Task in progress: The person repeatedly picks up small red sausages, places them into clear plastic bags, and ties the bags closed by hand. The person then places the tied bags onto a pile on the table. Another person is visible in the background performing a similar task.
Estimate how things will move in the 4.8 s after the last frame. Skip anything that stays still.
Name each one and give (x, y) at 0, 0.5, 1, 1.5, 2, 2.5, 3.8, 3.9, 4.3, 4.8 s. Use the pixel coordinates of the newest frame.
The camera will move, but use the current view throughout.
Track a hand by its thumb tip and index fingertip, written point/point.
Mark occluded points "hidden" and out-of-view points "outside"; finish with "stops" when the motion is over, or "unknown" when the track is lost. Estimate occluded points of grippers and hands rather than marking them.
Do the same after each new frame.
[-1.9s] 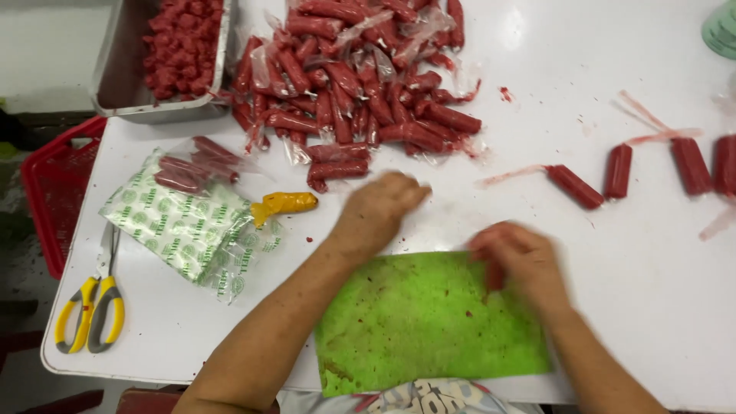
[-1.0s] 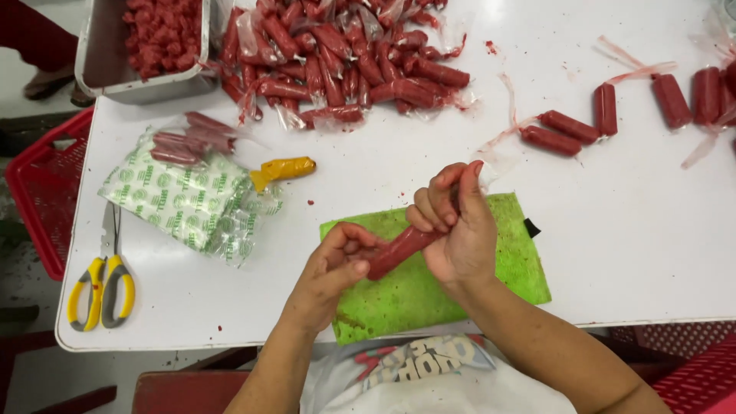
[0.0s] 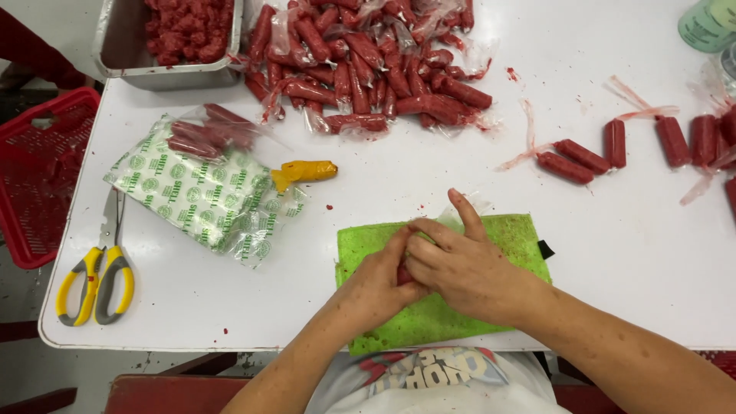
red sausage in clear plastic wrap: (406, 269) (348, 267) (266, 261) (267, 190) (445, 230) (434, 249) (443, 244) (440, 245) (443, 254) (654, 121)
left hand: (423, 285)/(420, 230) (364, 295)/(377, 257) (259, 259)/(276, 265) (247, 189)/(246, 169) (417, 241)/(434, 225) unknown
right hand: (439, 259)/(422, 262) (386, 227)/(387, 235) (204, 54)/(211, 67) (256, 197)/(216, 175) (449, 226)/(451, 247) (441, 278)/(432, 282) (443, 247)/(444, 240) (435, 251)/(444, 237) (438, 258)/(428, 252) (604, 157)/(631, 115)

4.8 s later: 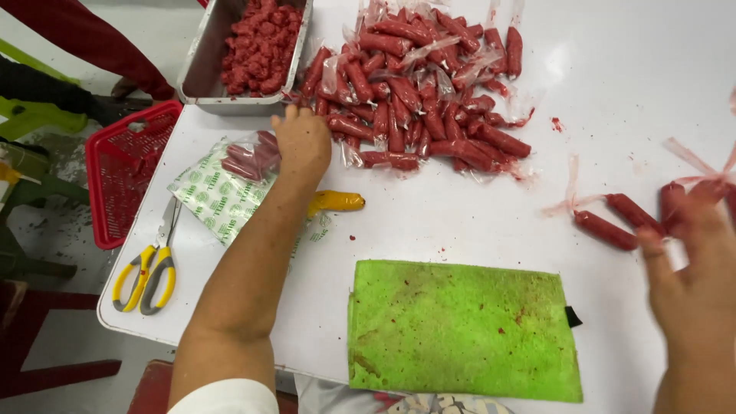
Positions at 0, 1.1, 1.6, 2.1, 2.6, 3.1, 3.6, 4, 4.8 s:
red sausage in clear plastic wrap: (704, 195) (666, 172) stops
red sausage in clear plastic wrap: (348, 127) (435, 290) (422, 297) (390, 284) (280, 256) (302, 201) (449, 299) (439, 299) (446, 300)
left hand: (322, 133)/(320, 131) (440, 308)/(438, 303) (426, 318)/(426, 283) (383, 313)/(398, 250) (247, 246)/(268, 245) (255, 179)/(267, 174) (352, 289)/(389, 282) (398, 364)/(405, 371) (425, 292)/(419, 294)
right hand: (634, 231)/(669, 190) (450, 312)/(447, 273) (430, 296)/(431, 296) (388, 282)/(401, 272) (201, 69)/(205, 81) (287, 197)/(289, 210) (430, 295)/(433, 306) (445, 343)/(428, 348) (449, 306)/(441, 308)

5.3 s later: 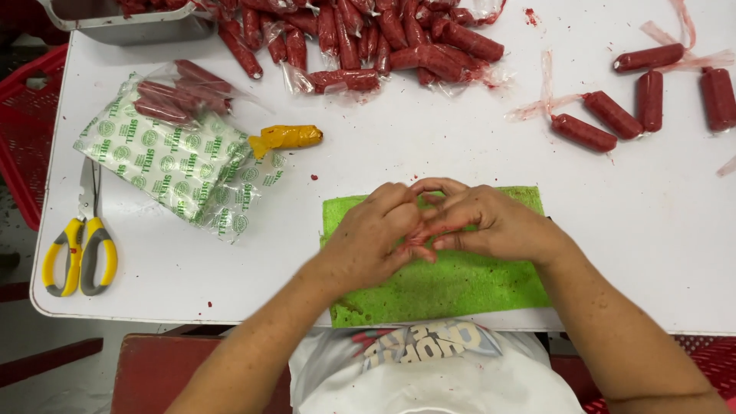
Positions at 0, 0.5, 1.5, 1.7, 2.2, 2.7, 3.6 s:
red sausage in clear plastic wrap: (421, 230) (412, 218) (648, 110) stops
red sausage in clear plastic wrap: (474, 43) (474, 43) (487, 179) (446, 227) (417, 243) (394, 259) (296, 229)
left hand: (434, 257)/(414, 235) (430, 210)/(436, 207) (488, 153)/(505, 132) (424, 240)/(436, 217) (414, 263)/(403, 257) (405, 264)/(382, 276) (312, 231)/(321, 190)
right hand: (428, 245)/(417, 248) (415, 213)/(421, 190) (535, 161)/(445, 169) (512, 148)/(482, 154) (461, 253)/(458, 189) (434, 242)/(426, 260) (311, 195)/(315, 197)

